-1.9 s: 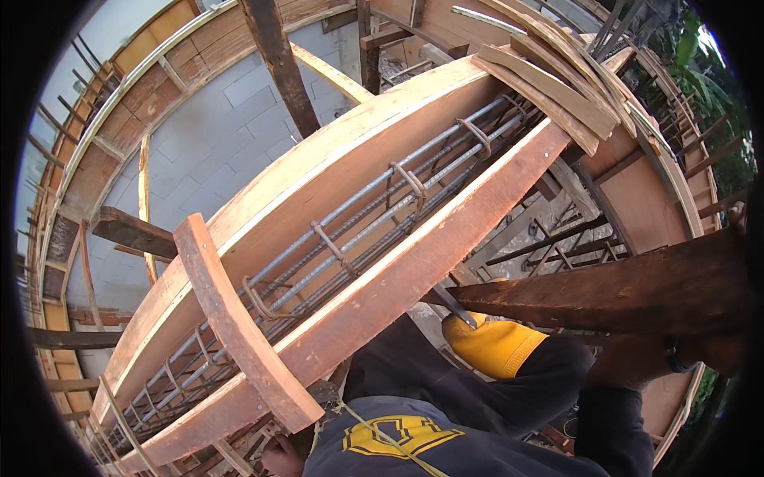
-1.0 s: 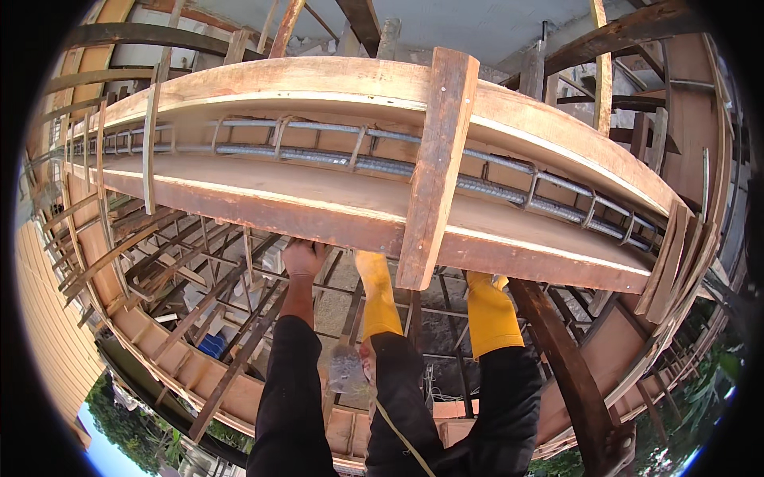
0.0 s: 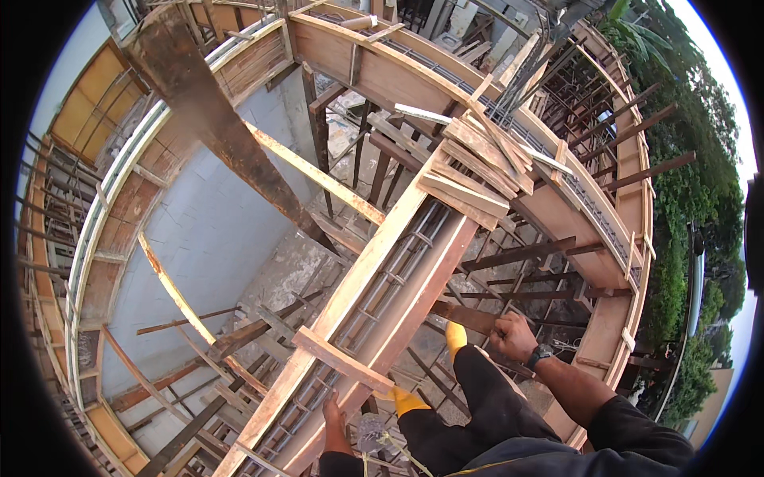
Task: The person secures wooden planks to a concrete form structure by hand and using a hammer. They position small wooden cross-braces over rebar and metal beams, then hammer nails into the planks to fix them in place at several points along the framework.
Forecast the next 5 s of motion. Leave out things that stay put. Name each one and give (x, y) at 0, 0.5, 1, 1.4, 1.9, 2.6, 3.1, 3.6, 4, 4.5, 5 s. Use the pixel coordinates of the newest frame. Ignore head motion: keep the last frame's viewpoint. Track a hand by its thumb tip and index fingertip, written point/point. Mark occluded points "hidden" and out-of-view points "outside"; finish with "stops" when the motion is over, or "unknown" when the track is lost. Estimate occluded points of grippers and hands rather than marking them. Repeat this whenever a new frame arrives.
short wooden plank: (458, 203) (458, 203) (458, 203) (458, 203) (458, 203) (458, 203) (458, 203) (436, 206) (435, 209) (434, 220) (467, 157)
short wooden plank: (466, 193) (466, 193) (466, 193) (466, 193) (466, 193) (466, 193) (466, 193) (443, 199) (442, 198) (445, 209) (476, 137)
left hand: (336, 387)/(330, 393) (166, 204)/(141, 199) (184, 50)/(173, 59) (179, 95)/(186, 74) (197, 96)/(190, 78) (126, 117)/(132, 90) (111, 68)/(103, 55) (135, 47)/(105, 50) (125, 51)/(102, 49) (111, 92)/(122, 62) (176, 96)/(173, 72)
right hand: (495, 333)/(500, 332) (480, 331)/(488, 331) (479, 328)/(486, 323) (476, 287)/(483, 291) (553, 299)/(556, 307) (485, 236)/(487, 243) (461, 209)/(461, 198) (446, 224)/(448, 213) (446, 219)/(452, 204) (463, 240)/(466, 230) (484, 160)/(468, 145)

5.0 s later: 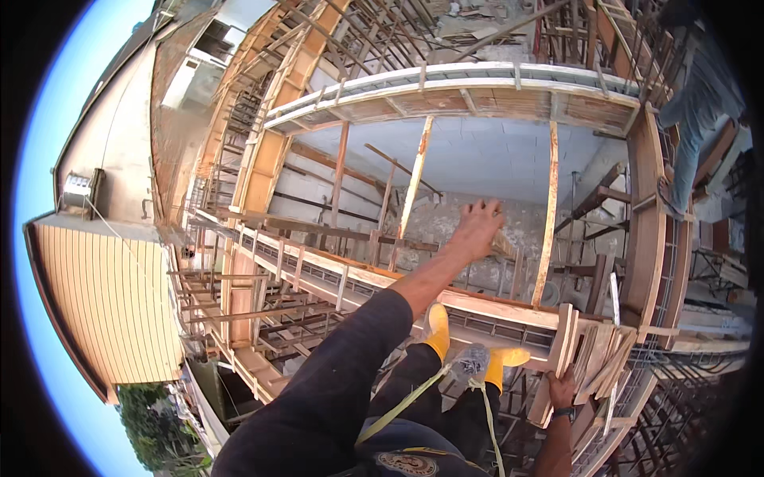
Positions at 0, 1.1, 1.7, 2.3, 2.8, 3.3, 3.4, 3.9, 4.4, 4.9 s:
short wooden plank: (553, 364) (359, 279) (330, 400) (363, 410) (336, 380) (267, 344) (260, 337) (260, 324) (236, 300) (201, 262)
short wooden plank: (563, 366) (356, 275) (327, 395) (358, 404) (329, 374) (262, 338) (255, 331) (256, 318) (232, 295) (199, 258)
left hand: (496, 240)/(505, 224) (379, 290)/(386, 288) (333, 391)/(332, 397) (368, 401)/(377, 414) (336, 371)/(349, 380) (268, 336)/(278, 347) (261, 328)/(269, 340) (263, 313)/(271, 323) (238, 294)/(243, 301) (203, 260)/(205, 265)
right hand: (552, 373)/(569, 362) (383, 317)/(390, 290) (518, 262)/(527, 212) (525, 263)/(545, 213) (468, 222)/(474, 216) (293, 245)/(302, 244) (292, 240)/(299, 241) (277, 210)/(282, 211) (238, 216)/(244, 216) (245, 219)/(247, 220)

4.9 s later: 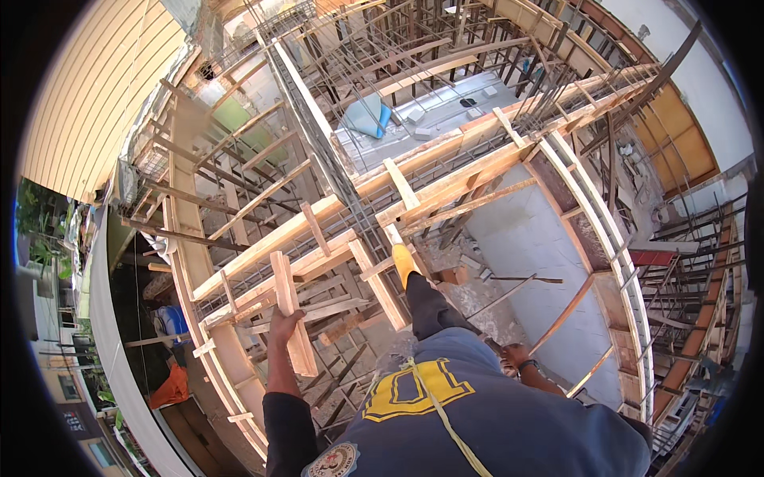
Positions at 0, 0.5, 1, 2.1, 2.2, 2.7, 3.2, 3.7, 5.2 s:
short wooden plank: (289, 314) (296, 259) (308, 159) (575, 62) (583, 86) (539, 167) (534, 159) (546, 159) (603, 154)
short wooden plank: (297, 311) (305, 249) (319, 150) (585, 54) (593, 76) (555, 152) (551, 148) (562, 150) (613, 154)
left hand: (302, 314)/(288, 308) (312, 256)/(301, 256) (325, 150)/(315, 153) (578, 55)/(577, 67) (577, 65)/(575, 76) (536, 68)/(531, 67) (539, 77)/(534, 76) (553, 86)/(549, 86) (659, 101)/(656, 110)
right hand: (501, 350)/(499, 351) (471, 223)/(471, 227) (476, 207)/(472, 214) (560, 55)/(573, 70) (570, 73)/(581, 90) (535, 130)/(530, 149) (533, 130)/(530, 148) (547, 130)/(540, 147) (602, 132)/(595, 149)

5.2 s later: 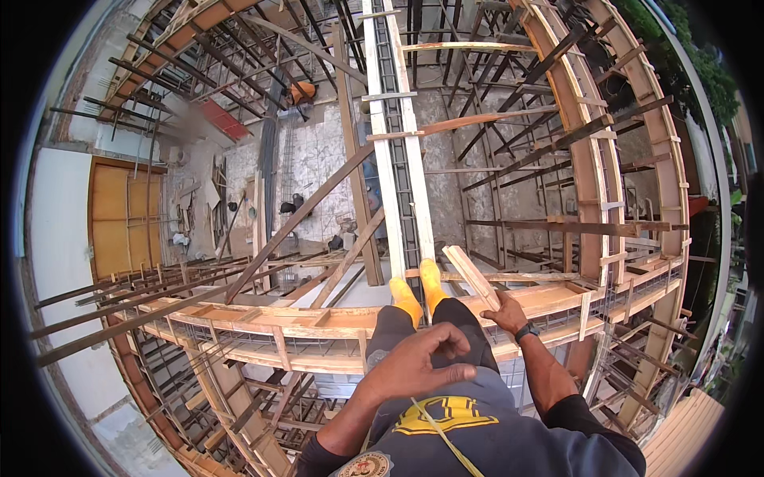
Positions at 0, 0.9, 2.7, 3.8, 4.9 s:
short wooden plank: (469, 280) (386, 258) (408, 221) stops
short wooden plank: (477, 275) (432, 251) (401, 255) (409, 252) (409, 252)
clear plastic nail bottle: (606, 427) (606, 427) (606, 427) (381, 324) (399, 305)
left hand: (470, 374)/(460, 347) (383, 244)/(393, 249) (405, 255)/(406, 260) (375, 307)/(387, 314) (401, 287)/(405, 295)
right hand: (483, 316)/(497, 294) (432, 253)/(434, 249) (422, 261)/(420, 251) (393, 322)/(388, 319) (407, 302)/(408, 300)

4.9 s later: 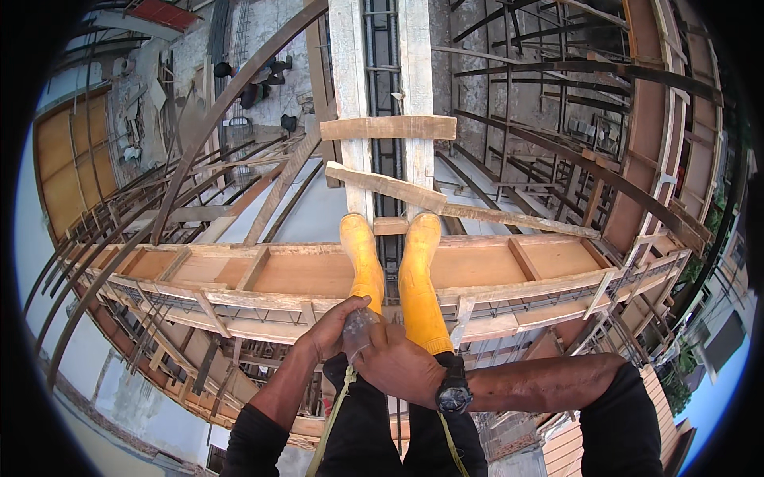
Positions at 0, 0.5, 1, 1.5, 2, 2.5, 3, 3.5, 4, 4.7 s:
clear plastic nail bottle: (362, 335) (361, 337) (362, 336) (379, 339) (410, 347) (387, 359) hidden hidden hidden hidden
handful of steel nails: hidden hidden hidden hidden hidden (427, 417) (469, 357) (484, 361) (466, 317) (459, 318)
hammer: hidden hidden hidden hidden hidden hidden hidden hidden (482, 360) (451, 320)
left hand: (366, 295)/(374, 305) (358, 298)/(376, 308) (365, 303)/(378, 317) (388, 303)/(395, 318) (413, 294)/(419, 310) (395, 279)/(407, 308) (462, 385)/(466, 328) (491, 359)/(502, 360) (455, 325)/(453, 339) (460, 316)/(451, 327)
right hand: (377, 357)/(380, 350) (387, 369)/(387, 360) (385, 368)/(387, 359) (397, 378)/(403, 369) (451, 406)/(444, 394) (449, 420)/(451, 406) (498, 373)/(476, 364) (513, 377)/(490, 358) (460, 397)/(458, 391) (460, 322)/(457, 320)

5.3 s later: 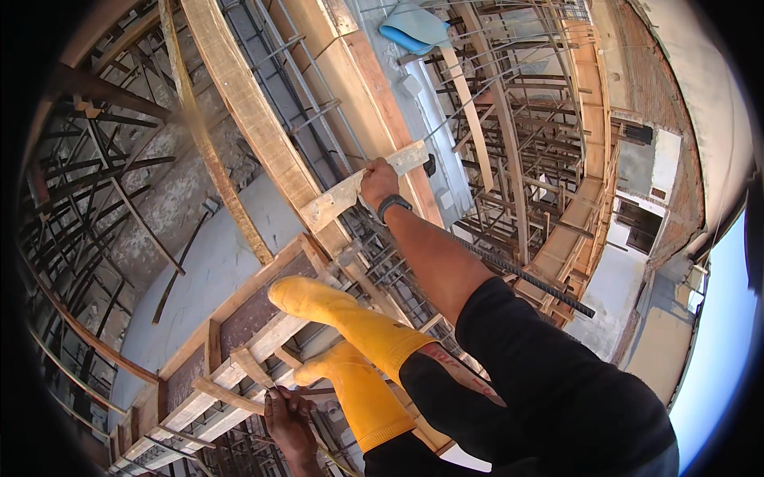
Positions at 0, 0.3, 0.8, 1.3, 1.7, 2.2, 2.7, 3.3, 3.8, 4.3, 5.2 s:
handful of steel nails: hidden hidden hidden (287, 354) (296, 354) (294, 352) (296, 357) (316, 375) (302, 433) outside (365, 439)
hammer: hidden hidden hidden hidden hidden (309, 110) (302, 103) (292, 81) (300, 217) (292, 356) (342, 270)
left hand: (268, 391)/(284, 398) (261, 384)/(278, 391) (266, 378)/(282, 386) (282, 359)/(297, 363) (298, 355)/(312, 360) (296, 354)/(312, 358) (299, 359)/(314, 363) (318, 378)/(334, 381) (299, 424)/(322, 435) outside (365, 439)/(388, 440)
right hand: (363, 171)/(367, 164) (343, 194)/(357, 163) (330, 195)/(350, 168) (273, 115)/(292, 101) (252, 122)/(285, 131) (293, 107)/(307, 103) (304, 95)/(305, 88) (317, 41)/(320, 33) (373, 212)/(371, 221) (383, 381)/(369, 362) (384, 284)/(384, 267)

